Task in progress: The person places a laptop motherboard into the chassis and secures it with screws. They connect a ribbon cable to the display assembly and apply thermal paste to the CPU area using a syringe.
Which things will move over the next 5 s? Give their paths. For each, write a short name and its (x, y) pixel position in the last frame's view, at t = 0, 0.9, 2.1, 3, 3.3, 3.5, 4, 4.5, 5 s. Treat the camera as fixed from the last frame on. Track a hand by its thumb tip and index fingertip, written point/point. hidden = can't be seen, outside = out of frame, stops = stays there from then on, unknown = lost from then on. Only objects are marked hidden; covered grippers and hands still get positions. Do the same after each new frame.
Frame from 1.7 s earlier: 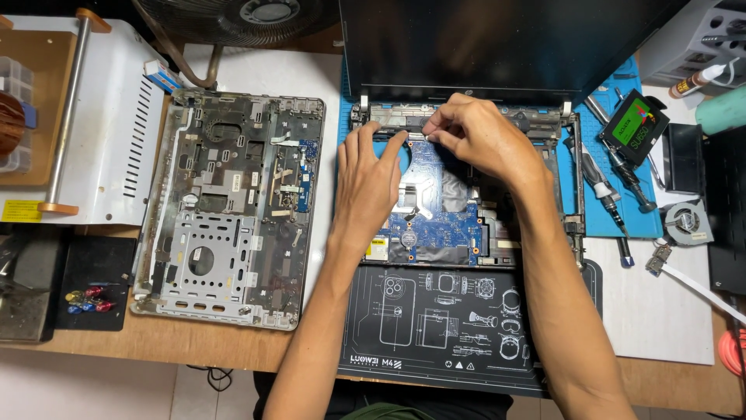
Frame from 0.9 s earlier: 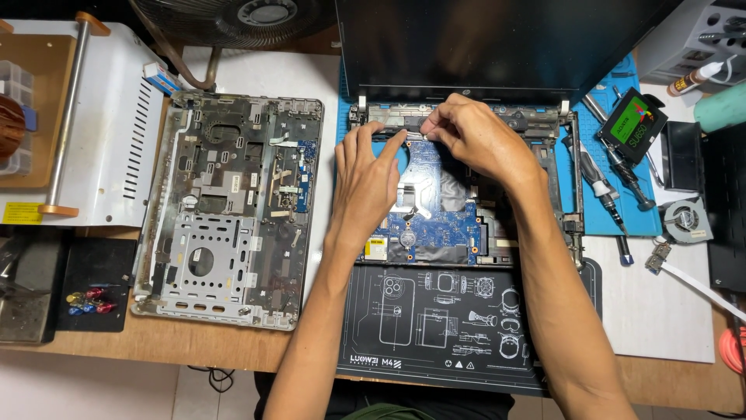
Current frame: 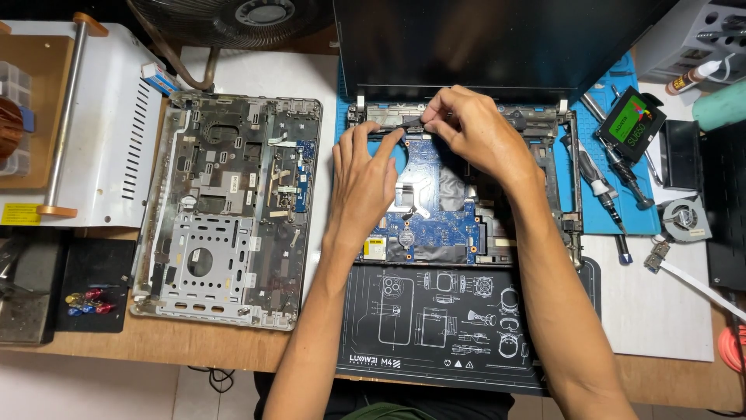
black display cable: (394, 128) (391, 131) (390, 127) (389, 129) (390, 129) (390, 129) (389, 129) (411, 131) (410, 131)
left hand: (386, 159)/(400, 134) (384, 159)/(407, 138) (384, 159)/(407, 138) (387, 157)/(402, 136) (387, 157)/(402, 136) (388, 158)/(402, 136) (392, 156)/(401, 138) (404, 136)/(400, 138) (405, 133)/(402, 142)
right hand: (428, 126)/(429, 122) (420, 141)/(423, 129) (423, 137)/(424, 136) (427, 138)/(425, 135) (425, 131)/(421, 132) (425, 134)/(423, 137) (419, 143)/(422, 137) stops

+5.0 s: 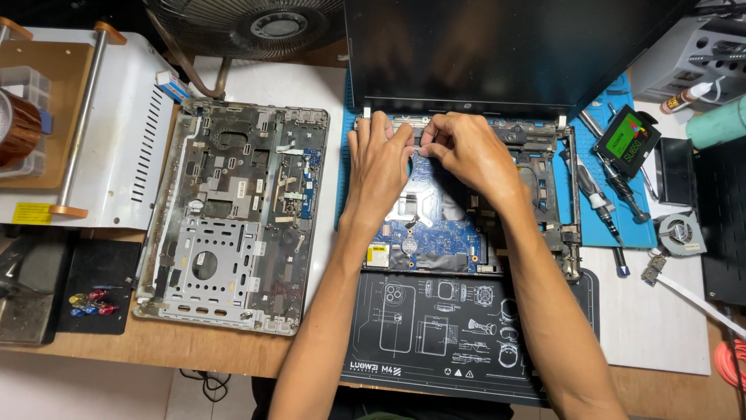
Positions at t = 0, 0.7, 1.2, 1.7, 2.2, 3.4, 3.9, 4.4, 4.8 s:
black display cable: (415, 142) (417, 142) (416, 143) (417, 142) (398, 143) (394, 143) (384, 144) stops
left hand: (410, 144)/(406, 152) (409, 149)/(409, 143) (409, 148)/(413, 146) (411, 148)/(410, 148) (380, 144)/(388, 141) (376, 152)/(387, 149) (362, 148)/(377, 147) (363, 149)/(376, 149) (352, 145)/(363, 139)
right hand: (424, 153)/(427, 150) (424, 151)/(424, 135) (424, 149)/(421, 144) (426, 152)/(421, 145) (422, 152)/(419, 141) (412, 153)/(403, 149) (397, 156)/(395, 146) stops

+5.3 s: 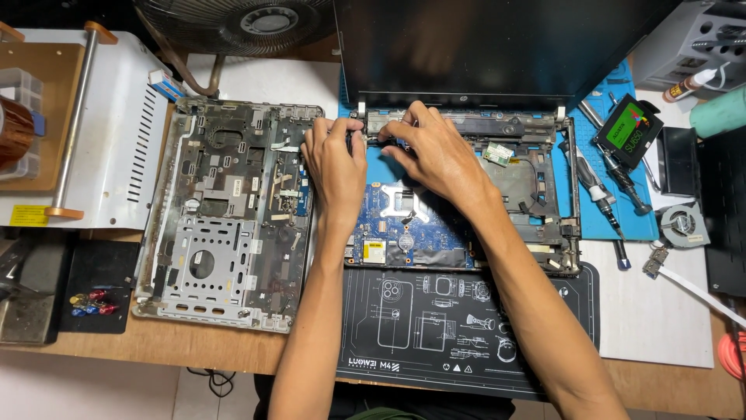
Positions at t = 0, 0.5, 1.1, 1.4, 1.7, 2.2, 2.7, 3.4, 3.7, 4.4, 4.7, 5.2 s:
black display cable: (369, 139) (368, 140) (367, 138) (366, 136) (354, 136) (360, 136) (361, 137) (362, 133) (361, 137) (368, 135) stops
right hand: (387, 151)/(387, 143) (383, 158)/(381, 146) (378, 156)/(378, 141) (386, 153)/(375, 138) (391, 149)/(372, 133) (384, 148)/(370, 134) (385, 137)/(374, 136) (388, 147)/(381, 133) (384, 143)/(375, 136) (392, 164)/(379, 139) stops

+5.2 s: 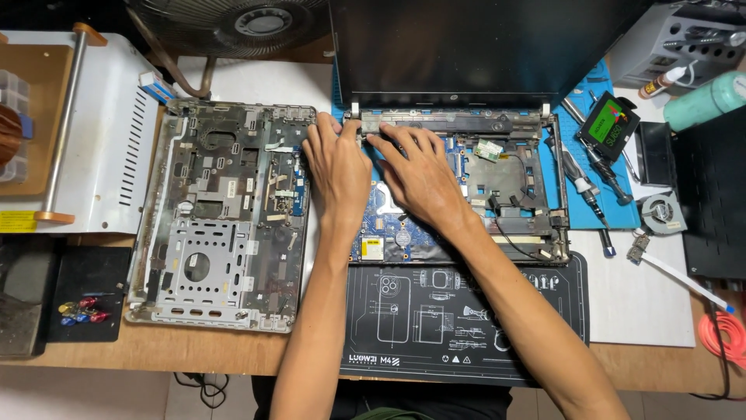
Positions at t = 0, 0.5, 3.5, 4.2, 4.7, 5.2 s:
black display cable: (362, 138) (365, 135) (389, 138) stops
small wireless card with antenna wires: (488, 149) (488, 149) (398, 220) (387, 223) (389, 224) (384, 219)
right hand: (384, 164)/(371, 142) (387, 165)/(376, 143) (413, 232)/(406, 222) (401, 236)/(387, 230) (413, 231)/(386, 225) (408, 234)/(384, 228)

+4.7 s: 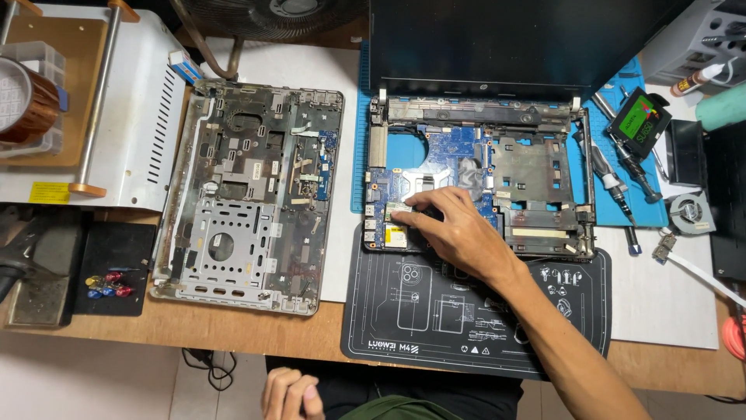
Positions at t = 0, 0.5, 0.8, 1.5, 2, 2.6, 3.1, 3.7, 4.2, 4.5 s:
dark metal precision screwdriver: (636, 173) (636, 173) (636, 173) (636, 173) (636, 173) (637, 156) (539, 156) (472, 173) stops
left hand: (303, 384)/(315, 382) (380, 236)/(387, 215) (379, 233)/(385, 213) (389, 232)/(386, 209) (440, 196)/(429, 196) (464, 184)/(454, 189) (455, 185)/(454, 178) (448, 175)/(452, 162) (437, 172)/(450, 170) (422, 162)/(430, 157)
right hand: (421, 220)/(395, 211) (417, 223)/(393, 215) (414, 222)/(393, 212) (414, 221)/(394, 208) (578, 134)/(575, 125) (623, 159)/(635, 149) (522, 156)/(520, 137) (469, 178)/(465, 162) (464, 180)/(459, 165) (468, 177)/(464, 161)

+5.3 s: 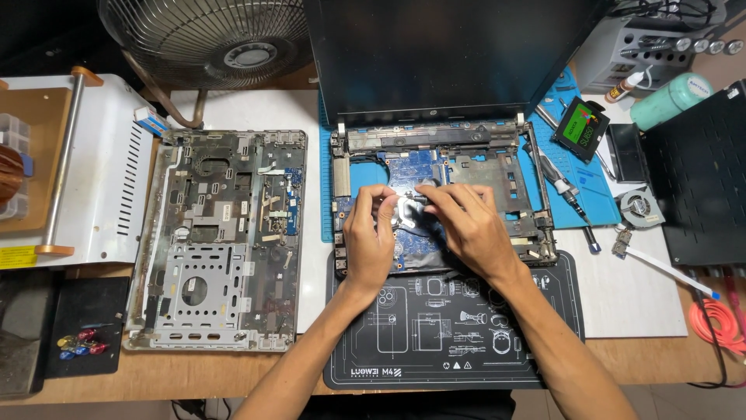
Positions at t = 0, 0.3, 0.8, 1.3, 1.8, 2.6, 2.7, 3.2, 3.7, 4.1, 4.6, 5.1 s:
dark metal precision screwdriver: (424, 201) (425, 201) (441, 196) (457, 207) (452, 197) (380, 224) (368, 230) (362, 233) stops
left hand: (392, 196)/(393, 198) (395, 196)/(393, 194) (370, 195)/(377, 173) (352, 202)/(369, 175) (359, 209)/(376, 180) (284, 202)/(335, 173) (283, 199)/(336, 176) (282, 195)/(350, 182) (311, 192)/(367, 203) (330, 193)/(373, 206) (338, 194)/(378, 208) (340, 197)/(379, 210)
right hand: (427, 205)/(418, 190) (428, 203)/(421, 189) (438, 202)/(436, 187) (438, 195)/(443, 188) (440, 196)/(438, 174) (382, 236)/(396, 215) (367, 239)/(374, 222) (359, 244)/(363, 226) (361, 243)/(361, 229) stops

